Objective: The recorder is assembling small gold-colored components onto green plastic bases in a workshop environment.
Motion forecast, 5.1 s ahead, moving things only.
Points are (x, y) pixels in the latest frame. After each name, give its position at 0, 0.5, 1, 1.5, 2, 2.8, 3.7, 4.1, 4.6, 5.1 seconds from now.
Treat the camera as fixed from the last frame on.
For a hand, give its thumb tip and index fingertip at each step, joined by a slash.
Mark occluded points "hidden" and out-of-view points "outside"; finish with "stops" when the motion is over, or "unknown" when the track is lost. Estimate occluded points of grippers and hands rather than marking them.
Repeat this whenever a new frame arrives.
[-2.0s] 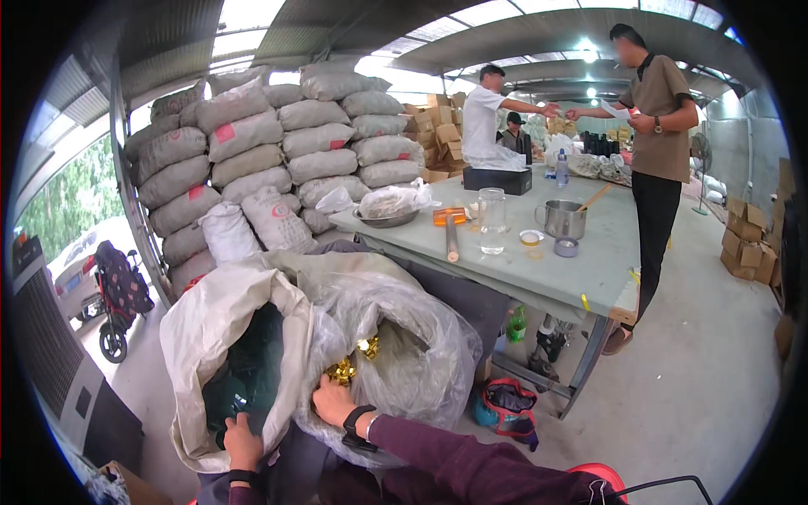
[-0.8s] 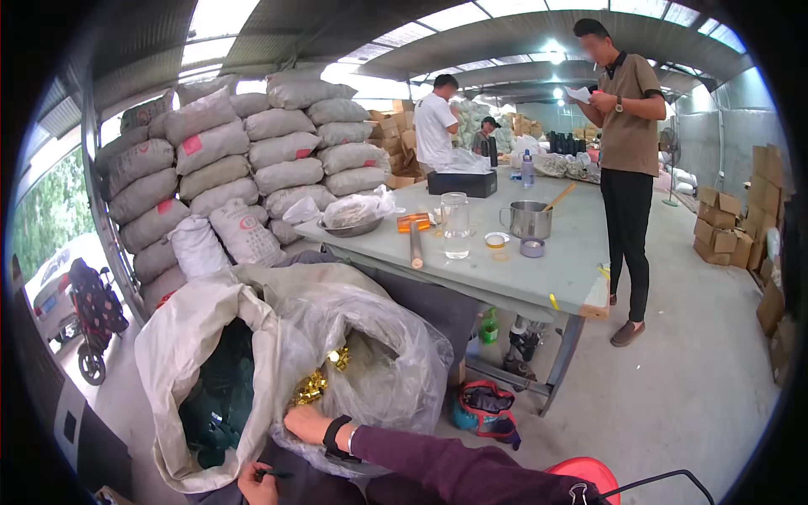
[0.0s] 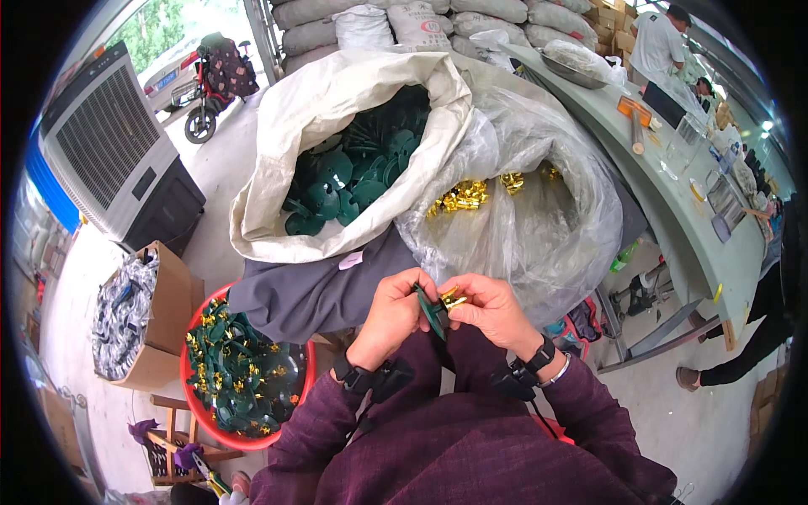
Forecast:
green plastic base: (429, 311) (432, 316) (401, 318) hidden hidden hidden hidden hidden hidden hidden
small gold component: (452, 299) (448, 304) (412, 304) hidden hidden hidden hidden hidden hidden hidden
green plastic base: hidden hidden hidden hidden hidden (290, 222) (424, 260) (430, 283) (376, 304) hidden
small gold component: hidden hidden hidden hidden hidden hidden (463, 259) (450, 291) (392, 311) hidden
left hand: (422, 299)/(435, 297) (417, 294)/(423, 293) (385, 300)/(394, 294) (237, 278)/(240, 261) (290, 213)/(286, 192) (295, 229)/(294, 215) (423, 273)/(421, 258) (434, 302)/(429, 284) (367, 320)/(368, 306) (244, 281)/(237, 264)
right hand: (451, 313)/(440, 293) (442, 316)/(439, 301) (422, 295)/(415, 303) (438, 221)/(440, 214) (426, 217)/(426, 217) (438, 218)/(438, 218) (459, 267)/(455, 248) (452, 301)/(449, 279) (421, 303)/(420, 292) (460, 216)/(454, 208)

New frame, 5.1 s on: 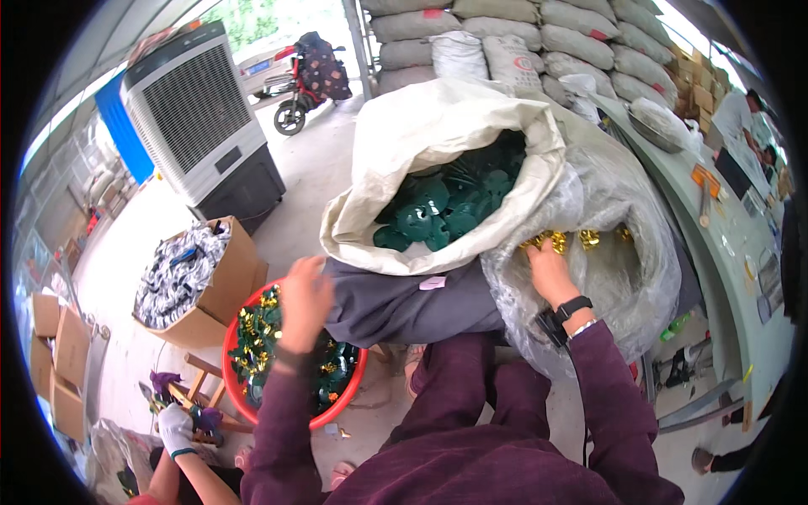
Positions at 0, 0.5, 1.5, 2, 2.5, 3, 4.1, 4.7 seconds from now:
green plastic base: hidden hidden hidden hidden hidden hidden (441, 258) (499, 319)
small gold component: hidden hidden (550, 285) (537, 295) (534, 295) (531, 293) (532, 309) (519, 333)
left hand: (322, 276)/(318, 259) (400, 232)/(396, 227) (395, 248)/(388, 221) (381, 260)/(368, 234) (375, 255)/(367, 226) (367, 254)/(364, 224) (447, 278)/(447, 260) (499, 335)/(503, 325)
right hand: (536, 261)/(531, 252) (559, 261)/(553, 251) (547, 296)/(552, 283) (531, 302)/(535, 290) (529, 301)/(534, 290) (525, 298)/(530, 287) (528, 323)/(528, 303) (515, 344)/(516, 321)

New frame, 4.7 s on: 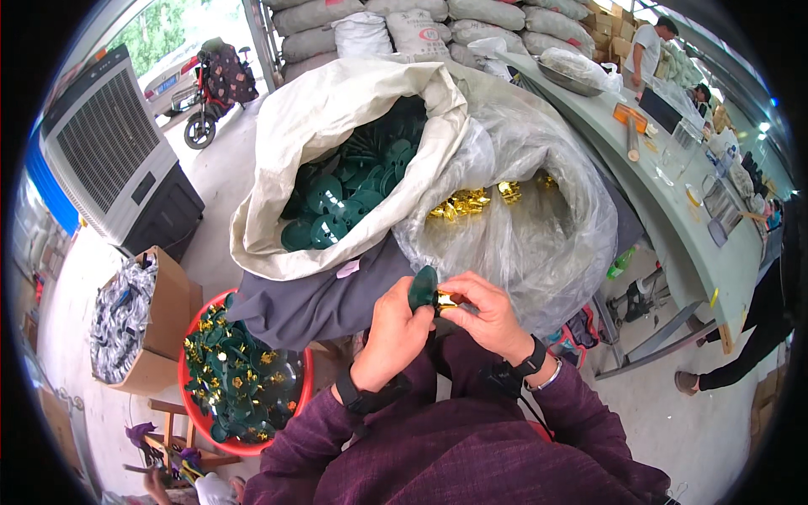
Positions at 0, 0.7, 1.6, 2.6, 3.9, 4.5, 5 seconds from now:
small gold component: (447, 300) (418, 308) hidden hidden hidden hidden hidden
green plastic base: hidden hidden hidden hidden (430, 281) (436, 287) (256, 304)
small gold component: hidden hidden hidden hidden (456, 292) (449, 301) (274, 303)
left hand: (427, 307)/(429, 296) (425, 320)/(414, 310) (223, 316)/(205, 308) (319, 241)/(305, 225) (432, 300)/(430, 295) (434, 316)/(432, 305) (267, 316)/(271, 303)
right hand: (446, 313)/(441, 289) (420, 317)/(417, 304) (422, 231)/(419, 221) (436, 225)/(446, 224) (454, 304)/(447, 285) (448, 312)/(446, 294) (430, 235)/(430, 233)

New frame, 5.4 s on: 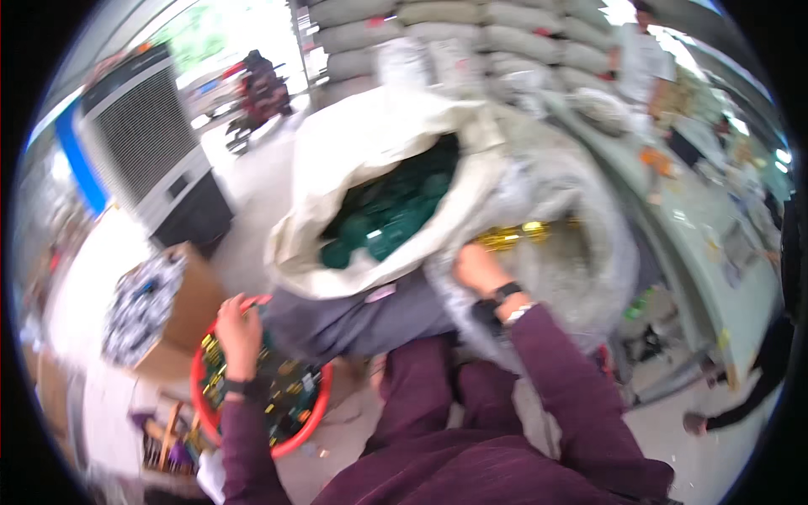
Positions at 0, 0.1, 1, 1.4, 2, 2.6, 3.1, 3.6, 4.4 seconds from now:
green plastic base: hidden hidden hidden hidden (449, 312) (454, 321) (288, 323) hidden hidden
small gold component: hidden hidden hidden (460, 273) (473, 321) (465, 330) (303, 330) hidden hidden
left hand: (246, 314)/(240, 301) (276, 287)/(276, 272) (326, 266)/(319, 260) (319, 264)/(317, 261) (449, 329)/(456, 314) (449, 342)/(450, 332) (291, 337)/(296, 326) (315, 272)/(316, 253) (369, 268)/(364, 254)
right hand: (456, 261)/(455, 258) (444, 267)/(446, 267) (453, 275)/(459, 271) (457, 279)/(460, 269) (470, 333)/(468, 311) (463, 339)/(463, 326) (457, 283)/(461, 273) (456, 261)/(462, 262) (449, 267)/(455, 262)

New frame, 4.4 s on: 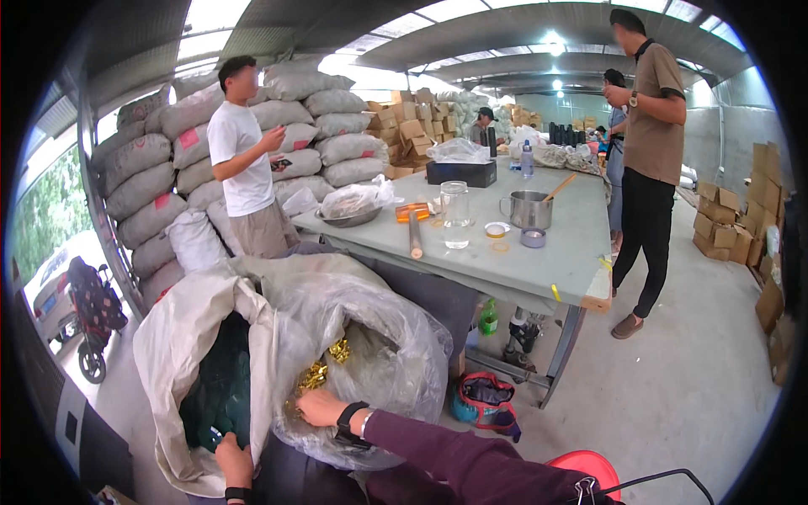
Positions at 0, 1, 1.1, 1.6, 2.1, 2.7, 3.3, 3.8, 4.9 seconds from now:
green plastic base: hidden (223, 439) (223, 439) (230, 447) (305, 467) (310, 467) outside hidden hidden
small gold component: hidden hidden hidden (332, 420) (327, 460) (323, 464) outside hidden hidden
left hand: (245, 448)/(233, 439) (241, 449)/(230, 442) (241, 449)/(231, 444) (243, 451)/(242, 448) (319, 473)/(317, 463) (328, 482)/(305, 465) outside (210, 450)/(191, 436) (285, 462)/(282, 457)
right hand: (302, 414)/(306, 407) (322, 416)/(321, 414) (324, 417)/(324, 416) (337, 423)/(331, 418) (331, 466)/(318, 459) (327, 470)/(320, 465) (303, 402)/(299, 390) (299, 402)/(300, 386) (336, 432)/(326, 425)

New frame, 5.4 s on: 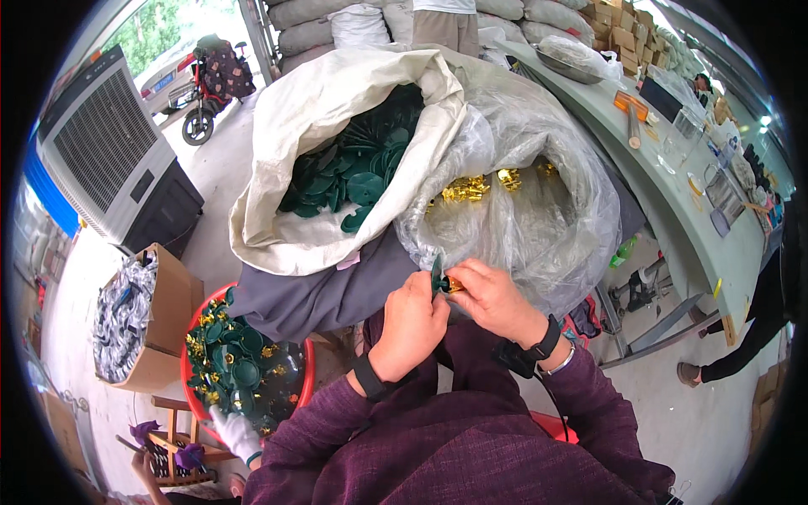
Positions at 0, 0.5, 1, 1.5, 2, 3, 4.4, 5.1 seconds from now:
small gold component: (453, 285) (436, 302) hidden hidden hidden hidden hidden hidden
green plastic base: hidden hidden hidden hidden hidden (419, 282) (415, 282) (214, 309)
small gold component: hidden hidden hidden hidden (455, 242) (444, 286) (435, 288) (209, 310)
left hand: (439, 294)/(433, 287) (420, 317)/(424, 299) (196, 334)/(185, 318) (338, 243)/(342, 226) (348, 231)/(350, 229) (420, 298)/(423, 295) (416, 314)/(415, 282) (216, 310)/(197, 299)
right hand: (454, 296)/(452, 279) (434, 305)/(434, 305) (468, 203)/(469, 188) (462, 217)/(461, 209) (458, 244)/(459, 240) (445, 293)/(437, 280) (428, 289)/(425, 287) (424, 215)/(424, 208)

